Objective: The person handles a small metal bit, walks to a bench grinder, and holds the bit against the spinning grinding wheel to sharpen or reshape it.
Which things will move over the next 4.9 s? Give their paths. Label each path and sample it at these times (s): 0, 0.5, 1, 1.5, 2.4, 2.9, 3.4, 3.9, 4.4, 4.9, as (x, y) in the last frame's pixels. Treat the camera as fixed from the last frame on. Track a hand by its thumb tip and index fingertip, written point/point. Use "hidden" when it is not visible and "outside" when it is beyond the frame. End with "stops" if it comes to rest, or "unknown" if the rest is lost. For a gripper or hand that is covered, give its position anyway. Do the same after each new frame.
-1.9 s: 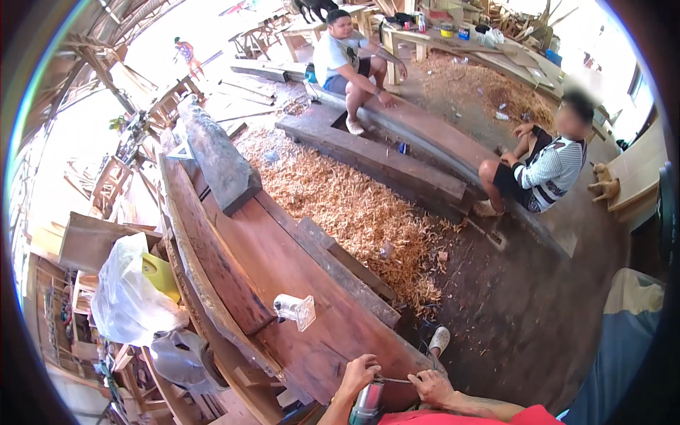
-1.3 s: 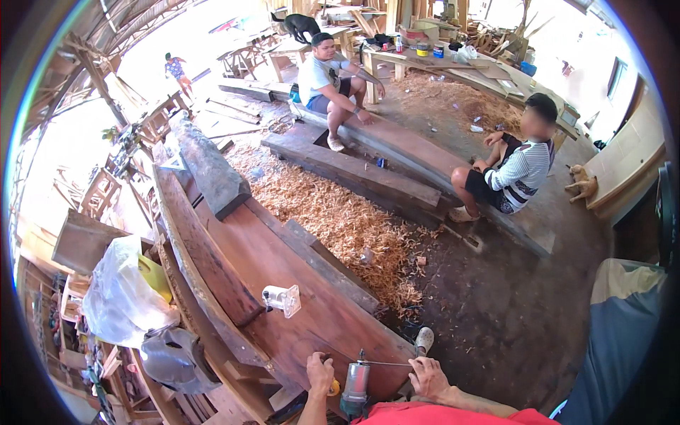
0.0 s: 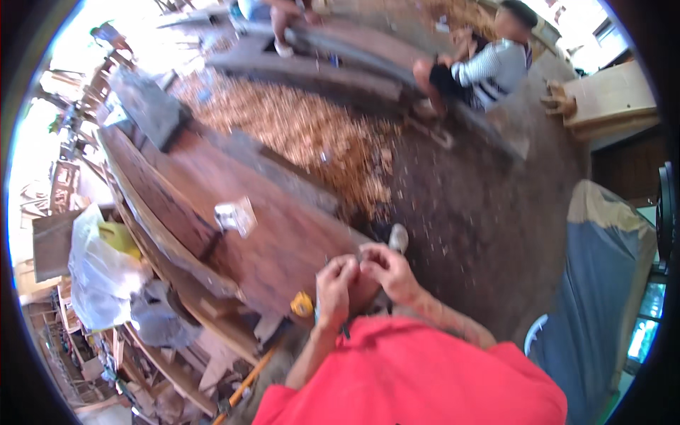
small dark metal bit: (359, 257) (369, 266) (371, 265) (373, 264) (368, 289) (358, 290) (363, 281) (446, 277) (572, 241) (559, 195)
left hand: (355, 264)/(359, 263) (365, 269)/(366, 264) (364, 270)/(369, 266) (358, 271)/(360, 266) (355, 287)/(365, 285) (347, 291)/(356, 285) (353, 284)/(351, 278) (432, 278)/(431, 275) (572, 248)/(572, 241) (555, 200)/(551, 193)
right hand: (366, 264)/(363, 252) (369, 274)/(369, 263) (370, 275)/(372, 265) (369, 274)/(376, 265) (377, 292)/(375, 284) (368, 292)/(365, 284) (367, 294)/(370, 280) (454, 286)/(453, 277) (570, 248)/(567, 244) (561, 201)/(562, 193)

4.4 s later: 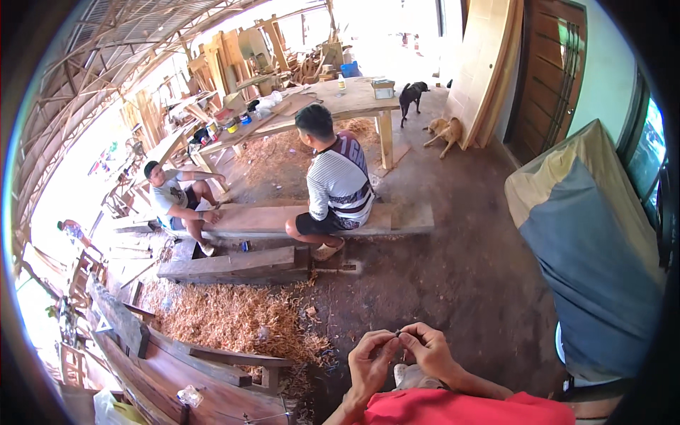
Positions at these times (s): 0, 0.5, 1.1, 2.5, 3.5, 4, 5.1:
small dark metal bit: (398, 334) (338, 312) (261, 292) (254, 324) (255, 324) (264, 317) (484, 158)
left hand: (394, 343)/(391, 336) (333, 320)/(330, 315) (264, 301)/(260, 301) (257, 329)/(247, 324) (258, 330)/(251, 324) (269, 322)/(259, 319) (477, 154)/(481, 153)
right hand: (401, 340)/(398, 337) (342, 316)/(339, 308) (265, 293)/(264, 291) (255, 320)/(257, 328) (255, 312)/(258, 325) (266, 307)/(267, 320) (489, 153)/(482, 156)

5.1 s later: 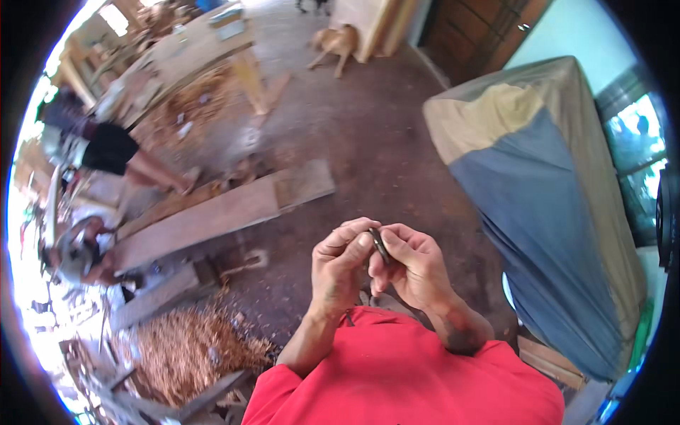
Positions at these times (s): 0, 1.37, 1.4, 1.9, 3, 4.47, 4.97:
small dark metal bit: (379, 244) outside outside outside outside outside outside
left hand: (363, 234)/(374, 223) outside outside outside outside outside outside
right hand: (393, 230)/(375, 236) outside outside outside outside outside outside

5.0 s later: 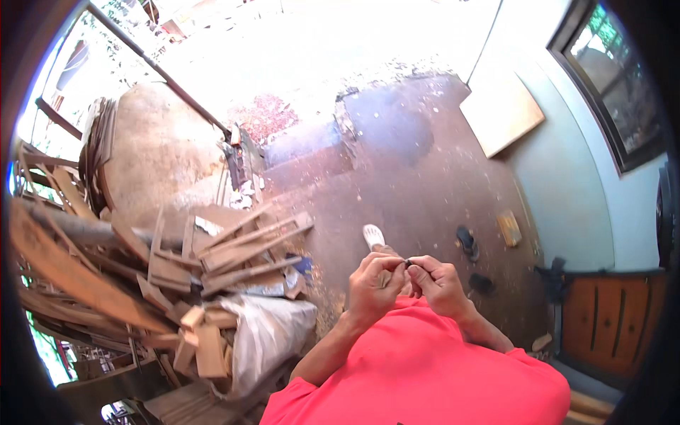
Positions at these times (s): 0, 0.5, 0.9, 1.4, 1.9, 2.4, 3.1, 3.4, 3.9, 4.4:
small dark metal bit: (408, 263) (285, 81) (279, 47) (301, 40) (308, 38) (331, 15) outside outside outside outside
left hand: (399, 268)/(396, 264) (276, 92)/(274, 91) (275, 49)/(276, 47) (298, 40)/(299, 38) (297, 51)/(299, 52) outside outside outside outside outside
right hand: (413, 272)/(405, 269) (287, 81)/(289, 86) (281, 42)/(276, 50) (302, 41)/(299, 44) (310, 37)/(309, 39) (332, 15)/(331, 16) outside outside outside outside

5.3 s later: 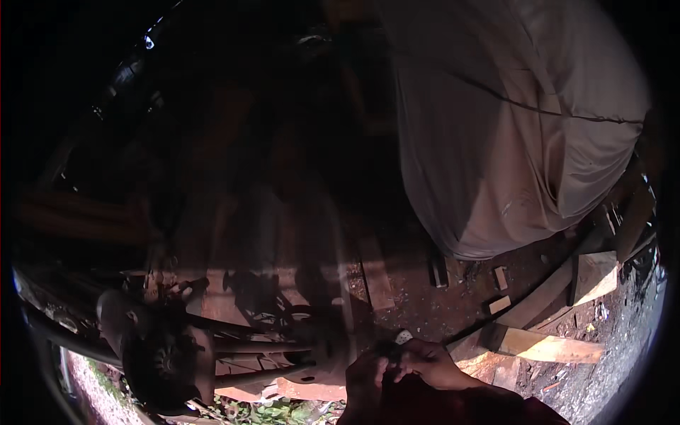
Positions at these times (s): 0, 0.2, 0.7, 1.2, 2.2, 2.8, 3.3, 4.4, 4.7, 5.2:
small dark metal bit: hidden hidden (295, 233) (195, 195) (132, 204) (131, 235) (133, 263) (143, 277) stops
left hand: (383, 362)/(392, 359) (349, 302)/(353, 298) (282, 254)/(295, 251) (237, 267)/(247, 264) (196, 248)/(210, 258) (212, 301)/(229, 296) (207, 300)/(216, 282) (146, 278)/(152, 281) stops
right hand: (402, 356)/(394, 355) (363, 291)/(355, 293) (288, 216)/(283, 222) (197, 193)/(195, 201) (131, 201)/(134, 208) (129, 235)/(134, 240) (131, 260)/(135, 267) (137, 277)/(140, 283) stops

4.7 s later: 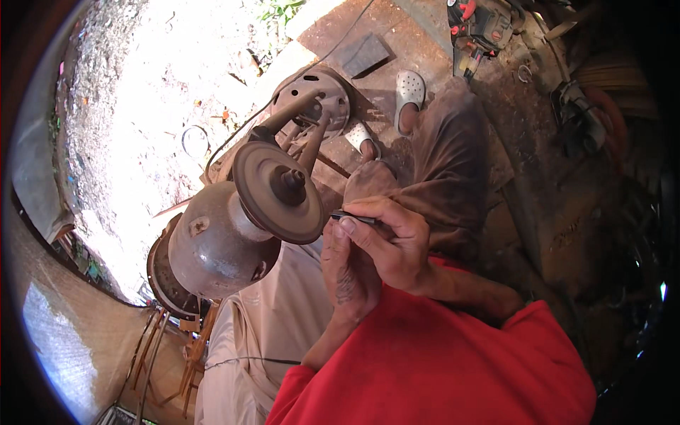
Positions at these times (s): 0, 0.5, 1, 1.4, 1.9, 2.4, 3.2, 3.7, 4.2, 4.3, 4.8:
left hand: (338, 227)/(350, 215) (333, 227)/(350, 217) (331, 227)/(348, 215) (333, 227)/(350, 214) (334, 226)/(355, 215) (341, 232)/(362, 218) (354, 226)/(367, 212) (332, 234)/(354, 217) (328, 239)/(357, 217) stops
right hand: (351, 225)/(349, 210) (346, 227)/(343, 211) (347, 227)/(343, 212) (345, 228)/(343, 213) (346, 229)/(344, 214) (355, 233)/(350, 218) (373, 212)/(361, 209) (350, 230)/(346, 218) (345, 229)/(343, 216) (346, 230)/(344, 216) (348, 235)/(345, 220)

